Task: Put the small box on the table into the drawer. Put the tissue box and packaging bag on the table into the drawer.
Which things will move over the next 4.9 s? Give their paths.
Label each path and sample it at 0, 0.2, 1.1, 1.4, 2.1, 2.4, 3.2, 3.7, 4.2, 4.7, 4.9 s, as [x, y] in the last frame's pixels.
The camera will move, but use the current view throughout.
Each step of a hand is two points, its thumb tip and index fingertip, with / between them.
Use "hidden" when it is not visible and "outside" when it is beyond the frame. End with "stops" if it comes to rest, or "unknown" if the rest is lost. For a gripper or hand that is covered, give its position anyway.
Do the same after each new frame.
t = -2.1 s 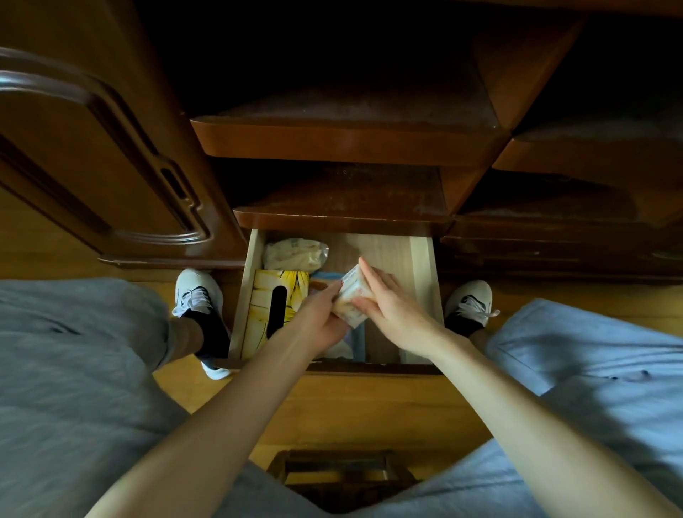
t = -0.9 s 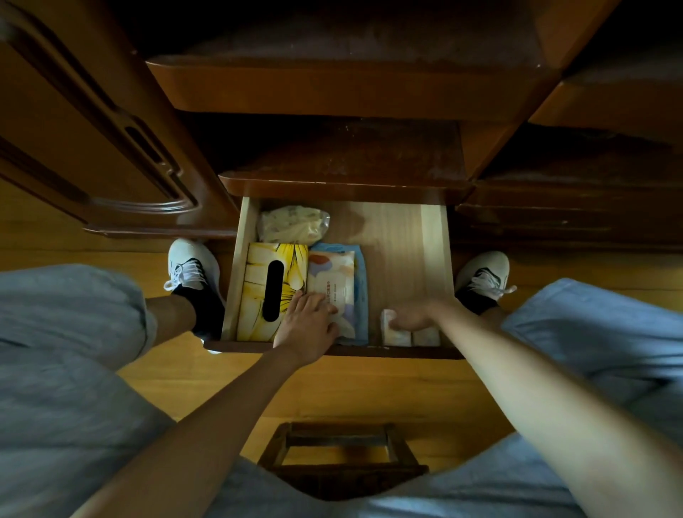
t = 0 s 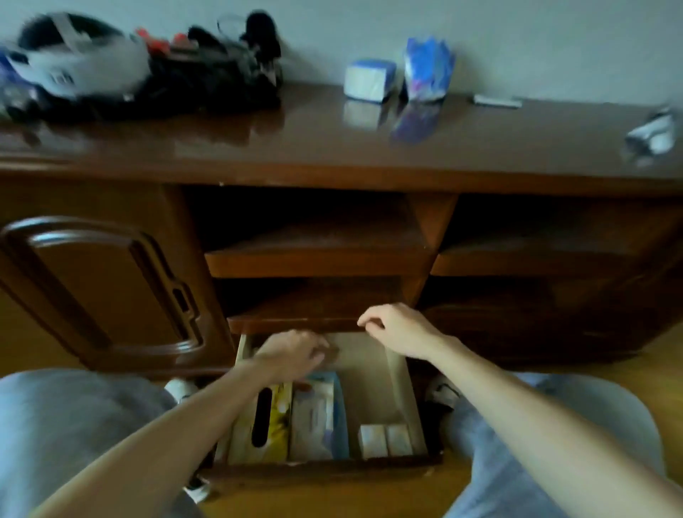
teal and white wet wipes packet: [497, 101] [497, 101] [497, 101] [497, 93] [312, 231] hidden hidden hidden hidden [326, 437] [326, 437]
blue rectangular tissue pack: [369, 80] [369, 80] [369, 80] [369, 75] [364, 59] [366, 61] [339, 82] [348, 84] [353, 100] [291, 305] [269, 352]
crumpled blue plastic tissue bag: [428, 70] [428, 70] [428, 70] [428, 70] [428, 70] [428, 70] [428, 70] [417, 72] [410, 98] [360, 284] [349, 309]
left hand: [321, 350]/[327, 349] [316, 203]/[326, 204] [395, 85]/[392, 60] [390, 93]/[388, 61] [384, 67]/[361, 29] [364, 75]/[357, 53] [350, 50]/[325, 60] [351, 57]/[328, 68] [359, 68]/[333, 82] [294, 297]/[270, 290] [273, 341]/[248, 346]
right hand: [367, 323]/[357, 324] [400, 189]/[389, 194] [448, 105]/[461, 95] [454, 94]/[475, 97] [420, 106]/[430, 103] [400, 98]/[407, 88] [367, 63]/[365, 69] [392, 97]/[405, 92] [386, 134]/[416, 119] [366, 322]/[372, 296] [354, 340]/[359, 330]

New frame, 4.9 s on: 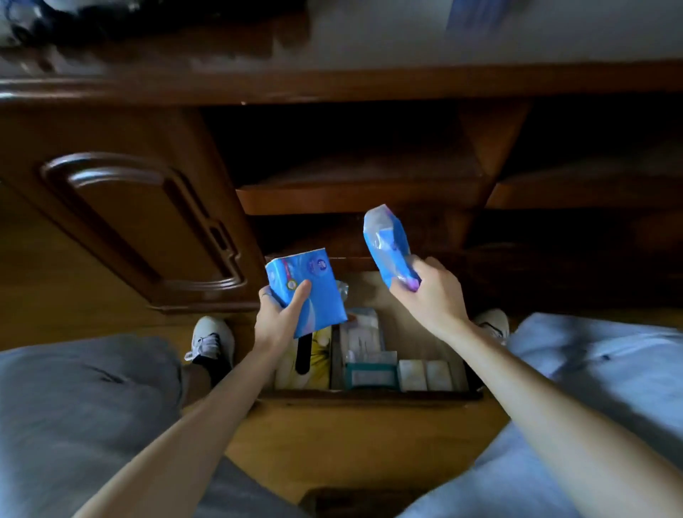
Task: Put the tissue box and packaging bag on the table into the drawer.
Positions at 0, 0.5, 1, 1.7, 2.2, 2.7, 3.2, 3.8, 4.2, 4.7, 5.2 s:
teal and white wet wipes packet: [371, 371] [371, 371] [371, 371] [354, 357] [358, 351] [362, 341] [357, 342] [347, 359] [344, 348] [347, 357] [345, 361]
blue rectangular tissue pack: [307, 292] [251, 302] [259, 318] [260, 323] [256, 321] stops
crumpled blue plastic tissue bag: [390, 248] [283, 294] [289, 328] [288, 333] [287, 330] [288, 331] [289, 330] [289, 329] [288, 331] [287, 329] [292, 328]
left hand: [310, 281]/[286, 285] [283, 307]/[268, 302] [279, 330]/[248, 322] [276, 331]/[253, 321] [273, 329]/[252, 321] [274, 329]/[254, 320] [276, 328]/[255, 318] [277, 327]/[257, 317] [277, 329]/[256, 319] [274, 328]/[255, 317] [279, 327]/[249, 309]
right hand: [395, 281]/[400, 270] [298, 337]/[301, 335] [371, 360]/[367, 345] [359, 352]/[358, 344] [367, 345]/[375, 335] [369, 340]/[370, 333] [370, 338]/[373, 336] [357, 341]/[361, 329] [362, 368]/[357, 370] [358, 348]/[359, 347] [340, 337]/[360, 323]

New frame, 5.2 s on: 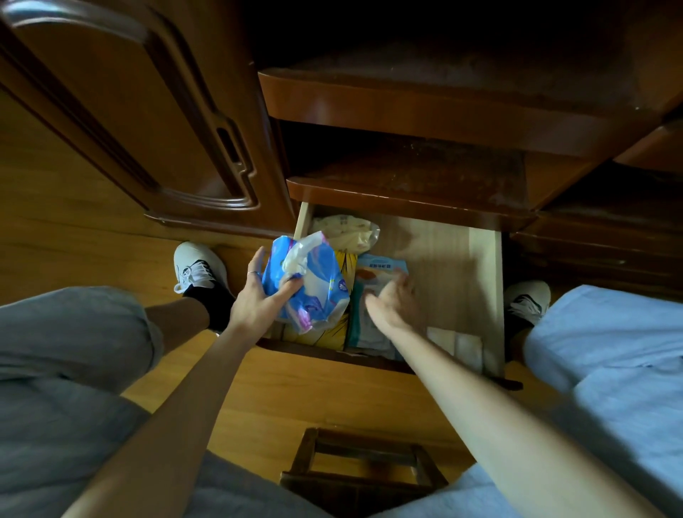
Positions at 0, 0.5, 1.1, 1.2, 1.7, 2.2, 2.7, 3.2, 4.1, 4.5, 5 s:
blue rectangular tissue pack: [275, 264] [319, 271] [430, 274] [452, 275] [447, 283] [452, 297] [453, 302] [451, 296] stops
crumpled blue plastic tissue bag: [316, 281] [322, 262] [339, 266] [331, 270] [316, 286] [319, 287] [322, 283] [350, 309] [369, 292] [450, 289] [459, 285]
left hand: [298, 276]/[263, 244] [306, 259]/[293, 239] [318, 262]/[310, 254] [310, 266]/[302, 255] [296, 287]/[299, 275] [299, 284]/[297, 270] [303, 283]/[303, 270] [340, 265]/[334, 279] [341, 277]/[321, 273] [338, 290]/[330, 270] [333, 300]/[327, 281]
right hand: [365, 291]/[390, 276] [356, 243]/[326, 257] [437, 254]/[468, 229] [455, 255]/[475, 229] [427, 294]/[433, 246] [413, 308]/[439, 259] [412, 333]/[429, 282] [353, 303]/[369, 291] [387, 290]/[391, 302] [471, 286]/[485, 279] [437, 306]/[455, 267]

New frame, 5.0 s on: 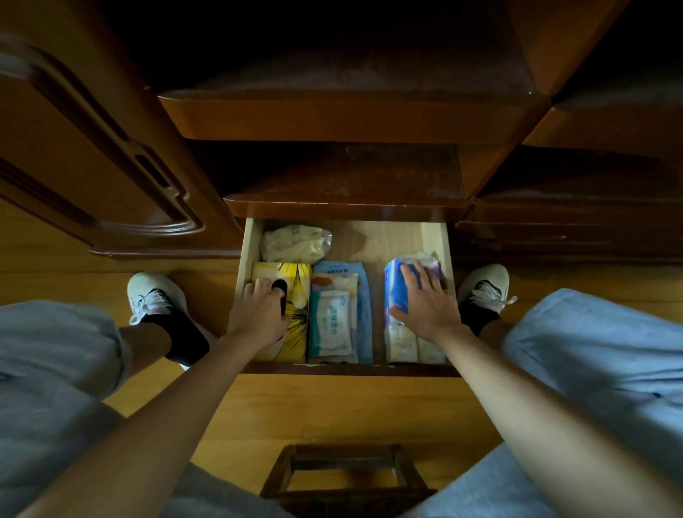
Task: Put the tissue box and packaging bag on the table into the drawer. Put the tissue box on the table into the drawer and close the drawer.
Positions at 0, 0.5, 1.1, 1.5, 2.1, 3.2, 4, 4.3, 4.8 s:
crumpled blue plastic tissue bag: [411, 280] [402, 270] [288, 237] [290, 239] [290, 239] hidden hidden hidden [305, 234]
left hand: [288, 313]/[280, 294] [287, 307]/[279, 290] [260, 277]/[260, 248] [276, 252]/[269, 253] [270, 243]/[266, 234] outside outside outside outside
right hand: [392, 305]/[405, 263] [392, 291]/[390, 279] [298, 259]/[290, 259] [313, 246]/[312, 227] [333, 248]/[311, 247] outside outside outside outside

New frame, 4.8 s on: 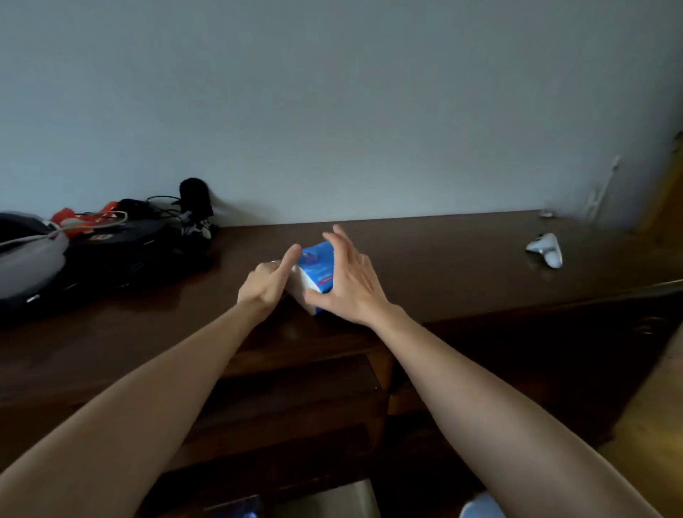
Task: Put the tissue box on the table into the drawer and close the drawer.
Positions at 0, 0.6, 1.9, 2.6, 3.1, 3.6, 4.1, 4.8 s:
blue rectangular tissue pack: [317, 273] outside outside [322, 512] [337, 512] [336, 512] outside outside
wooden drawer: [304, 504] [304, 504] [304, 504] [304, 504] [304, 504] [304, 504] [304, 504] outside
left hand: [295, 244]/[297, 271] outside/[261, 507] outside outside outside outside/[319, 509] outside outside
right hand: [306, 294]/[327, 237] [310, 510]/[352, 427] outside outside outside outside outside outside

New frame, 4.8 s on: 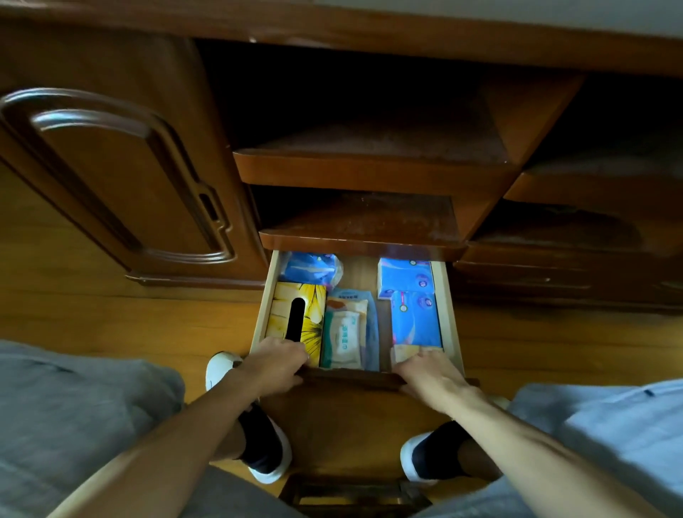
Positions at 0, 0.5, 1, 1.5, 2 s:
wooden drawer: [357, 318] [357, 298] [360, 298] [360, 269] [360, 258]
left hand: [305, 375]/[306, 361] [311, 349]/[291, 307] [275, 321]/[282, 324] [271, 256]/[290, 258] [278, 245]/[292, 254]
right hand: [403, 383]/[400, 375] [397, 350]/[417, 306] [443, 334]/[421, 336] [438, 282]/[416, 282] [425, 269]/[419, 273]

